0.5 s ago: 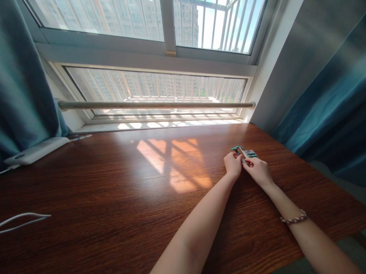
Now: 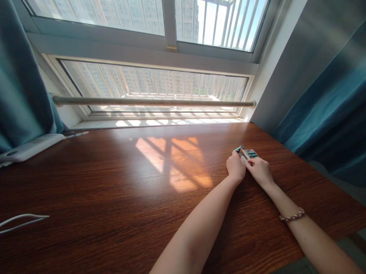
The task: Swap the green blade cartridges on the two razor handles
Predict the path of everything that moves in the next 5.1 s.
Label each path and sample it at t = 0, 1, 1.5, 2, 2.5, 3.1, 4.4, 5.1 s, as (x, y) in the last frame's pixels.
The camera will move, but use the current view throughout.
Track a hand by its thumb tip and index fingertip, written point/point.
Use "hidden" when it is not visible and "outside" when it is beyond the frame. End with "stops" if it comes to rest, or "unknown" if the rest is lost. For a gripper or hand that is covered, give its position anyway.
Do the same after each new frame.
left hand: (240, 158)/(240, 157) (250, 163)/(248, 163) (251, 163)/(249, 163) (254, 168)/(252, 161) (186, 234)/(194, 204) unknown
right hand: (246, 162)/(245, 162) (251, 162)/(248, 163) (251, 162)/(248, 163) (251, 161)/(248, 159) (211, 219)/(206, 189) outside/(131, 254) outside/(134, 245) outside/(136, 244)

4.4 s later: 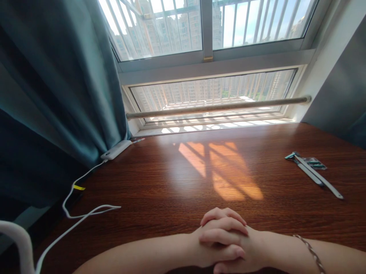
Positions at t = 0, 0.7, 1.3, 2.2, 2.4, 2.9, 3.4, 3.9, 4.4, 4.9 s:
left hand: (238, 263)/(235, 255) (217, 211)/(215, 207) (215, 215)/(214, 211) (213, 216)/(213, 208) (218, 208)/(215, 208) (215, 212)/(213, 210) (211, 225)/(208, 213) (213, 214)/(213, 210) (222, 212)/(218, 209) (219, 212)/(214, 209)

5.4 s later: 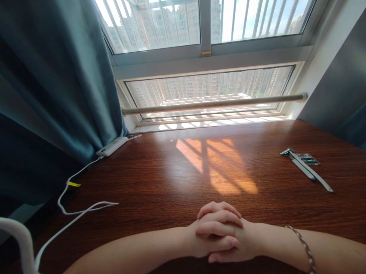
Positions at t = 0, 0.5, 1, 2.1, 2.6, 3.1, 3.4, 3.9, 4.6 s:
left hand: (210, 211)/(207, 207) (214, 214)/(206, 205) (214, 205)/(209, 203) (211, 219)/(207, 206) (213, 211)/(206, 203) (214, 208)/(208, 203) (212, 221)/(203, 208) (211, 224)/(200, 210) (218, 210)/(209, 202)

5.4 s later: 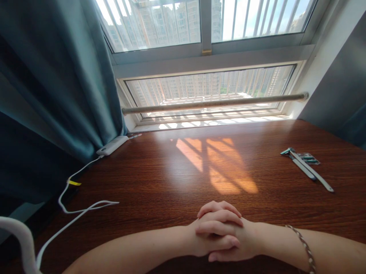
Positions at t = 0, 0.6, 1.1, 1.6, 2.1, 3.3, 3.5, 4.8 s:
left hand: (211, 218)/(204, 206) (211, 211)/(201, 206) (211, 221)/(202, 206) (215, 204)/(211, 204) (207, 230)/(201, 208) (206, 214)/(205, 207) (207, 208)/(206, 204) (206, 224)/(202, 211)

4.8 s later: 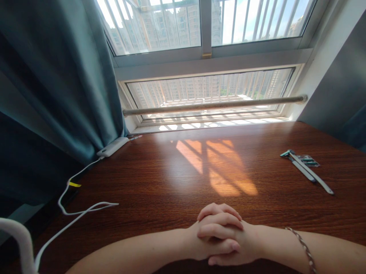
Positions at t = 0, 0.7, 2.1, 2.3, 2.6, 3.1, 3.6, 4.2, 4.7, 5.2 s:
left hand: (206, 226)/(202, 213) (209, 212)/(208, 205) (218, 223)/(218, 221) (214, 218)/(215, 214) (216, 221)/(218, 213) (230, 241)/(228, 239) (229, 237)/(239, 220) (219, 195)/(220, 198) (275, 189)/(267, 189) (318, 187)/(330, 187)
right hand: (212, 267)/(198, 237) (213, 270)/(198, 237) (213, 270)/(198, 237) (213, 270)/(197, 238) (214, 270)/(198, 237) (213, 269)/(199, 238) (211, 271)/(205, 222) (284, 157)/(282, 156) (309, 158)/(309, 151) (303, 161)/(307, 152)

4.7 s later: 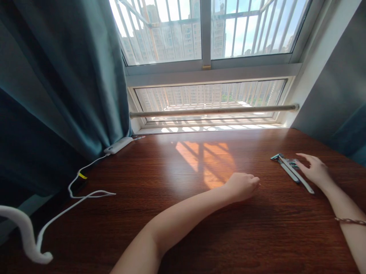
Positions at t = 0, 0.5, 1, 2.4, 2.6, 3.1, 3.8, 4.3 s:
gray razor with green cartridge head: (287, 168) (285, 166) (284, 166) (196, 168) stops
slim white razor handle: (297, 174) (297, 173) (293, 169) (200, 166) (198, 168) (198, 170) (202, 174) (207, 173)
clear pack of green blade cartridges: (294, 164) (297, 163) (303, 160) (225, 166) (217, 166) stops
left hand: (259, 187)/(254, 187) (300, 187)/(312, 187) (307, 184)/(310, 188) (199, 188)/(204, 185) (198, 188)/(204, 185) (198, 189)/(204, 186) (198, 185)/(204, 179) (197, 185)/(201, 184)
right hand: (297, 162)/(298, 155) (293, 165)/(296, 156) (297, 161)/(310, 153) (223, 170)/(229, 154) (214, 169)/(219, 155) (209, 173)/(210, 169) (200, 186)/(202, 181) (207, 184)/(205, 178)

